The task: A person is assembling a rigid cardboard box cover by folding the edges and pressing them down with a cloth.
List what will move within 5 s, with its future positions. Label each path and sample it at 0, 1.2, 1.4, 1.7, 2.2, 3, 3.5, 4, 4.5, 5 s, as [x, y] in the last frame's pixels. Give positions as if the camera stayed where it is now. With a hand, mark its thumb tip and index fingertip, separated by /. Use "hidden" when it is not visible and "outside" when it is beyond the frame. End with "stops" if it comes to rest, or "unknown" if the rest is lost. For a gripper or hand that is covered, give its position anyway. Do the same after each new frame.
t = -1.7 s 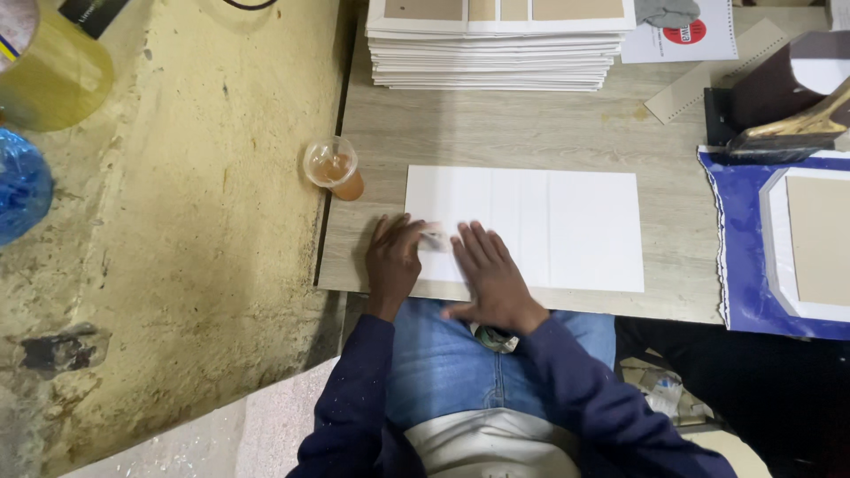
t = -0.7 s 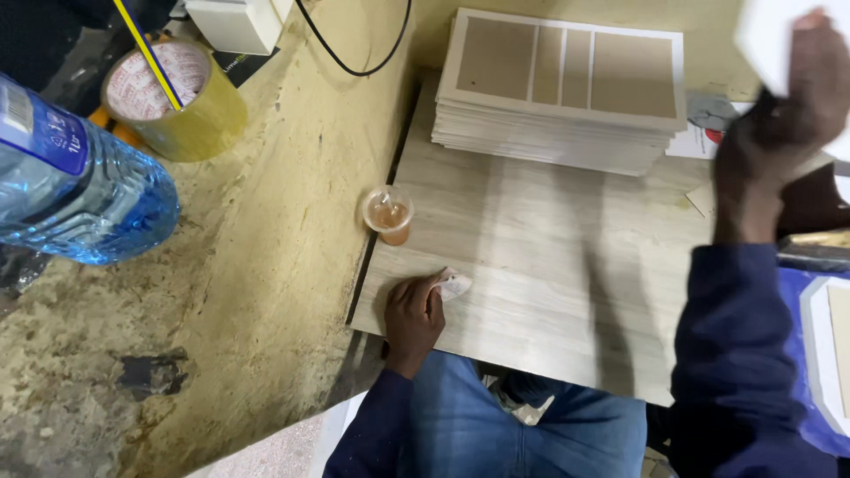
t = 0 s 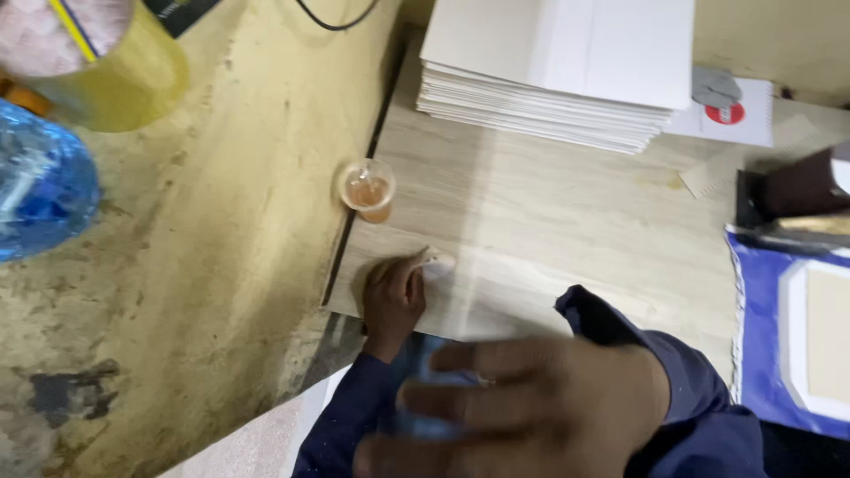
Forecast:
cardboard cover with white paper flaps: [821, 339] [821, 339] [756, 331] [564, 263] [569, 295] [520, 315] [525, 303] [526, 314] stops
small pink and white cloth: [436, 264] [446, 177] stops
left hand: [417, 277]/[427, 261] [580, 421]/[587, 405] [564, 379]/[599, 360] [555, 316]/[539, 294] [544, 359]/[540, 310] [460, 286]/[448, 262] [472, 252]/[468, 235] [543, 277]/[538, 265] [531, 283]/[538, 261] [495, 273]/[497, 256]

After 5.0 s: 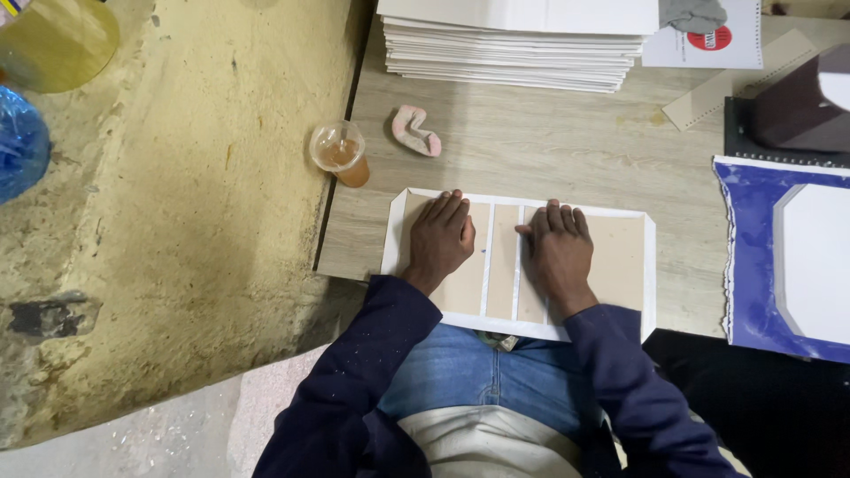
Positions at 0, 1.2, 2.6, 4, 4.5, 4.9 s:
cardboard cover with white paper flaps: [515, 264] [512, 262] [510, 266] [499, 265] [498, 294] [534, 275]
small pink and white cloth: [414, 131] [521, 173] [549, 195] [500, 200] [576, 108] [576, 108]
left hand: [472, 220]/[472, 203] [482, 219]/[483, 201] [466, 226]/[457, 196] [460, 241]/[452, 246] [424, 297]/[409, 285] [484, 281]/[458, 235]
right hand: [518, 226]/[543, 216] [533, 213]/[534, 197] [547, 216]/[554, 206] [509, 215]/[509, 209] [531, 236]/[523, 188] [516, 192]/[514, 152]

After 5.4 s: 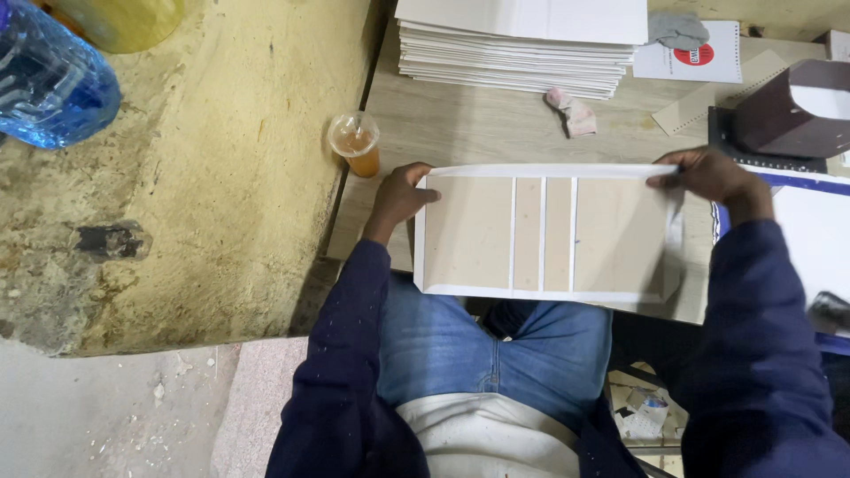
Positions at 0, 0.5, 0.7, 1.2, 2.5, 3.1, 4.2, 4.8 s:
cardboard cover with white paper flaps: [546, 234] [547, 266] [511, 253] [512, 258] [512, 259] [513, 258] [503, 253] [503, 298]
small pink and white cloth: [571, 113] [571, 113] [571, 113] [571, 113] [571, 113] [520, 117] [436, 156] [533, 100]
left hand: [446, 205]/[437, 179] [477, 210]/[463, 178] [434, 213]/[420, 187] [508, 211]/[501, 198] [452, 223]/[446, 196] [439, 214]/[438, 201] [465, 301]/[447, 317] [393, 271]/[361, 261]
right hand: [643, 191]/[644, 186] [519, 237]/[531, 195] [554, 236]/[564, 205] [506, 234]/[522, 202] [537, 242]/[579, 206] [519, 148]/[514, 134] [450, 180]/[445, 176] [543, 262]/[544, 258]

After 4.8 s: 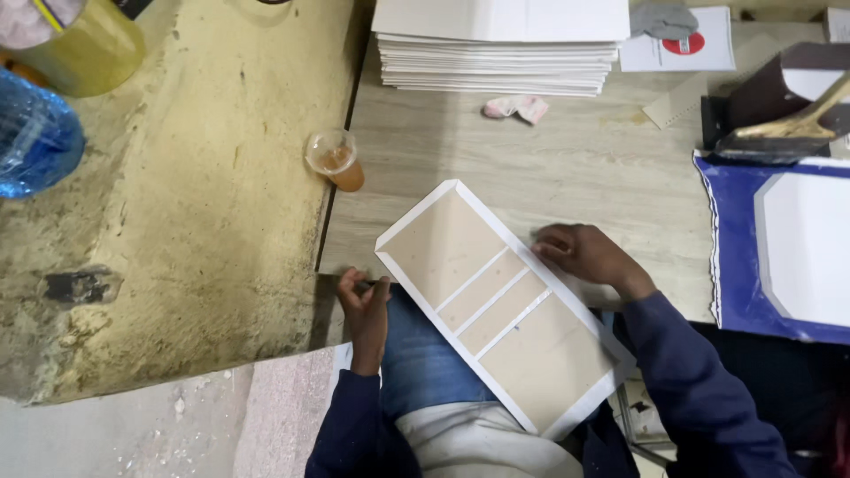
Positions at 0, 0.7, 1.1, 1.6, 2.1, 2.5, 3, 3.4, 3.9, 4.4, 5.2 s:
cardboard cover with white paper flaps: [499, 305] [518, 295] [509, 269] [499, 270] [498, 274] [497, 276] [499, 275] [494, 275] [500, 279] [494, 277] [555, 268]
small pink and white cloth: [515, 109] [515, 109] [515, 109] [515, 109] [515, 109] [515, 109] [515, 109] [515, 109] [524, 169] [495, 105] [495, 105]
left hand: [387, 283]/[356, 274] [427, 221]/[425, 209] [445, 166]/[439, 160] [447, 166]/[444, 159] [438, 176]/[445, 172] [461, 175]/[464, 165] [477, 195]/[470, 179] [473, 193]/[468, 167] [474, 200]/[476, 186] [411, 215]/[423, 217] [418, 211]/[430, 206]
right hand: [538, 267]/[540, 263] [534, 180]/[530, 176] [562, 151]/[565, 146] [575, 165]/[568, 167] [576, 173]/[568, 171] [558, 165]/[545, 165] [481, 198]/[492, 193] [493, 165]/[512, 153] [536, 188]/[531, 186] [462, 212]/[440, 204] [512, 351]/[504, 345]

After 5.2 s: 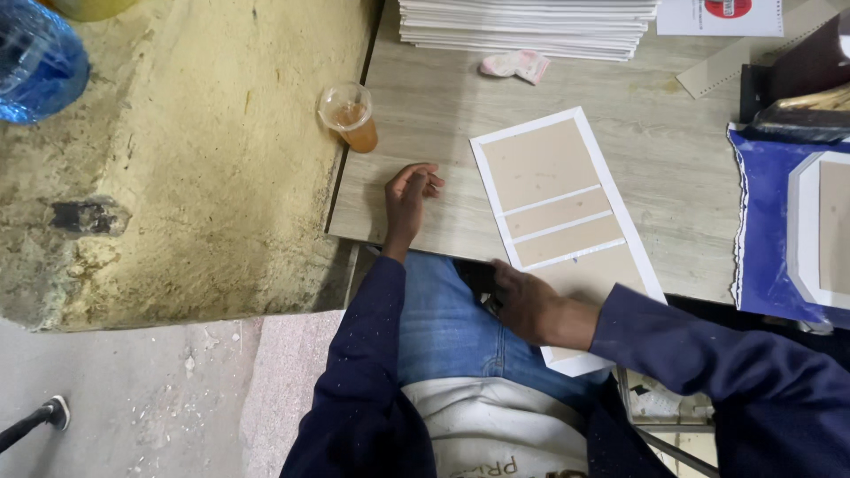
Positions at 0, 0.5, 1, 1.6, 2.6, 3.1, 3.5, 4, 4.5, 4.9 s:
cardboard cover with white paper flaps: [566, 239] [592, 249] [520, 261] [513, 257] [514, 266] stops
left hand: [427, 175]/[439, 171] [438, 155]/[446, 150] [461, 143]/[478, 134] [463, 137]/[473, 137] [455, 158]/[461, 153] [471, 160]/[472, 157] [473, 196]/[471, 174] [477, 188]/[474, 172] [560, 169]/[551, 171] [560, 171]/[557, 174]
right hand: [517, 321]/[509, 315] [720, 226]/[705, 203] [594, 173]/[584, 168] [606, 157]/[597, 153] [605, 162]/[592, 170] [509, 188]/[518, 159] [482, 191]/[486, 188] [516, 198]/[530, 183] [578, 165]/[569, 157] [579, 171]/[575, 169]

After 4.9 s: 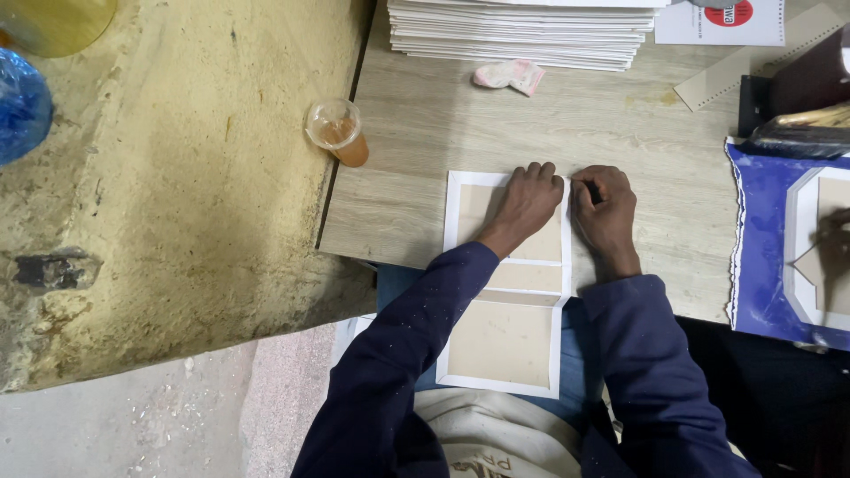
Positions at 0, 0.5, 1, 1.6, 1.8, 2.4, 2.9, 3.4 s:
cardboard cover with white paper flaps: [507, 281] [505, 280] [508, 282] [505, 282] [500, 282] [499, 280] [501, 276] [517, 303]
small pink and white cloth: [509, 76] [509, 76] [509, 76] [509, 76] [509, 76] [451, 166] [583, 152] [567, 161]
left hand: [559, 188]/[555, 191] [553, 185]/[552, 192] [555, 168]/[558, 168] [534, 193]/[530, 167] [519, 204]/[513, 195] [474, 211]/[473, 195] [432, 190]/[448, 190] [501, 301]/[495, 299]
right hand: [578, 188]/[574, 186] [576, 191]/[571, 186] [561, 185]/[571, 182] [530, 211]/[540, 174] [522, 208]/[536, 193] [473, 179]/[467, 173] [484, 297]/[485, 298] [561, 188]/[551, 166]

